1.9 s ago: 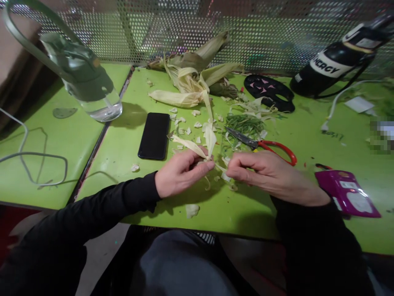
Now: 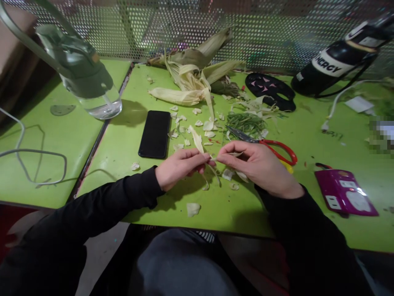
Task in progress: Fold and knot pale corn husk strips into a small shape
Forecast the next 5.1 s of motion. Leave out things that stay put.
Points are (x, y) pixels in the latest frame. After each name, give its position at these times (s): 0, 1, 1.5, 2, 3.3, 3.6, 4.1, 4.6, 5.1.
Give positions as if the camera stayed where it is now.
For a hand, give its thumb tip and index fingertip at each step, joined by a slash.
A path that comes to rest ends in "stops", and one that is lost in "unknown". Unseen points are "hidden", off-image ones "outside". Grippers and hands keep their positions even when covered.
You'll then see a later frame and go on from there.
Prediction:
knotted pale corn husk strips: (207, 155) (205, 152) (206, 147) (209, 151) (207, 157) (207, 152) (204, 154) (204, 143) (206, 150)
left hand: (210, 153)/(209, 167) (209, 153)/(210, 156) (209, 149)/(213, 147) (211, 156)/(215, 158) (211, 163)/(208, 161) (206, 155)/(210, 152) (201, 152)/(209, 152) (206, 147)/(204, 140) (209, 150)/(206, 147)
right hand: (214, 157)/(217, 161) (214, 155)/(217, 163) (198, 162)/(205, 174) (205, 171)/(217, 185) (214, 153)/(210, 156) (215, 146)/(212, 147) (217, 143)/(215, 154) (198, 161)/(203, 168) (196, 166)/(206, 181)

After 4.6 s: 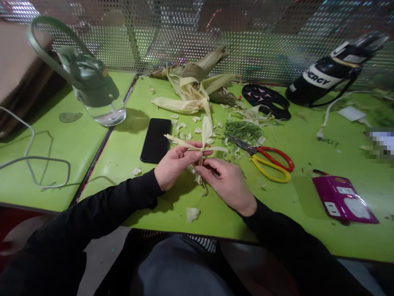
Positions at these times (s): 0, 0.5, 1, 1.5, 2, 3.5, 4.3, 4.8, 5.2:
knotted pale corn husk strips: (203, 150) (204, 156) (201, 153) (199, 149) (203, 152) (200, 161) (204, 159) (199, 162) (204, 158)
left hand: (205, 153)/(203, 147) (207, 156)/(205, 153) (204, 155)/(203, 152) (196, 149)/(202, 146) (204, 156)/(204, 150) (206, 172)/(205, 172) (207, 163)/(211, 163) (208, 173)/(203, 170) (206, 161)/(208, 161)
right hand: (197, 167)/(202, 173) (196, 171)/(205, 186) (206, 158)/(207, 162) (209, 156)/(210, 152) (206, 168)/(201, 163) (200, 167)/(201, 164) (208, 157)/(206, 156) (203, 166)/(198, 162) (214, 156)/(211, 155)

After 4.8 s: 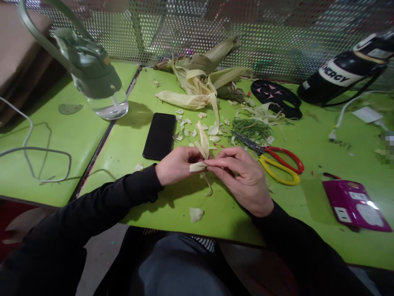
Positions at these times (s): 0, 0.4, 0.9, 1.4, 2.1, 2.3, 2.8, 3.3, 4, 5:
knotted pale corn husk strips: (205, 161) (211, 156) (212, 159) (209, 160) (214, 160) (213, 165) (215, 169) (214, 167) (216, 168) (217, 172)
left hand: (215, 172)/(209, 169) (213, 160)/(215, 160) (214, 163)/(212, 164) (215, 170)/(208, 168) (215, 168)/(212, 178) (214, 171)/(208, 180) (215, 169)/(213, 180) (214, 175)/(218, 171) stops
right hand: (209, 166)/(204, 161) (222, 155)/(219, 154) (213, 160)/(217, 160) (212, 165)/(206, 160) (215, 160)/(213, 159) (216, 161)/(209, 154) (220, 164)/(209, 151) (221, 164)/(215, 164) (224, 168)/(218, 169) (222, 169)/(216, 169)

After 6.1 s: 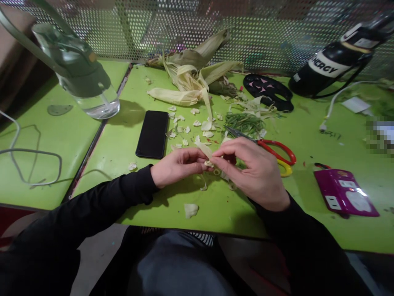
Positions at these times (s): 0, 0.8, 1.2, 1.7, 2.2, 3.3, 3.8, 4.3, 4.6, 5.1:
left hand: (210, 167)/(212, 164) (209, 167)/(215, 166) (214, 175)/(214, 179) (212, 170)/(215, 170) (218, 173)/(216, 170) (222, 171)/(217, 178) (208, 159)/(205, 159) (203, 154)/(206, 152) (203, 149)/(198, 150) (203, 147)/(197, 147)
right hand: (214, 157)/(212, 158) (209, 159)/(211, 155) (207, 161)/(205, 157) (215, 150)/(213, 150) (214, 152)/(215, 149) (209, 155)/(213, 161) (210, 156)/(214, 161) (209, 159)/(210, 154) (208, 157)/(206, 163) (207, 158)/(208, 164)

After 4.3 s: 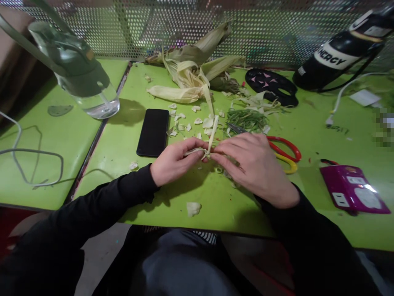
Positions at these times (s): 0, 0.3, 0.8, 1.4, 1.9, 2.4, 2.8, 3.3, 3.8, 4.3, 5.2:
knotted pale corn husk strips: (207, 153) (207, 154) (206, 154) (208, 154) (209, 153) (211, 153) (206, 152) (214, 144) (206, 149) (203, 152) (209, 157)
left hand: (204, 152)/(208, 150) (204, 147)/(200, 148) (204, 145)/(198, 145) (204, 154)/(207, 151) (206, 155)/(201, 141) (211, 159)/(199, 139) (208, 158)/(203, 147) (203, 144)/(202, 133) (212, 152)/(206, 147) (209, 157)/(206, 156) (211, 161)/(213, 158)
right hand: (210, 157)/(212, 152) (209, 155)/(208, 162) (209, 156)/(210, 163) (212, 157)/(214, 167) (206, 156)/(207, 156) (211, 155)/(209, 152) (206, 156)/(205, 153) (218, 148)/(214, 147) (209, 153)/(205, 154) (210, 153)/(208, 152) (218, 142)/(215, 143)

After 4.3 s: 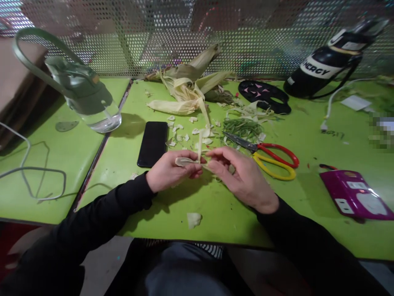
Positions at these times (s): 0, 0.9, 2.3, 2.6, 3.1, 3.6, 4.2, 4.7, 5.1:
knotted pale corn husk strips: (199, 162) (205, 167) (204, 175) (202, 174) (196, 162) (194, 154) (198, 162) (196, 160) (196, 169)
left hand: (205, 167)/(202, 166) (207, 171)/(209, 167) (204, 176)/(210, 176) (207, 174)/(208, 178) (194, 162)/(203, 159) (195, 157)/(200, 155) (203, 165)/(205, 161) (203, 162)/(200, 160) (207, 178)/(204, 177)
right hand: (205, 164)/(204, 162) (213, 152)/(210, 153) (213, 155)/(204, 156) (210, 170)/(211, 172) (204, 168)/(207, 162) (201, 175)/(190, 171) (211, 159)/(210, 157) (202, 166)/(198, 152) (208, 175)/(203, 171)

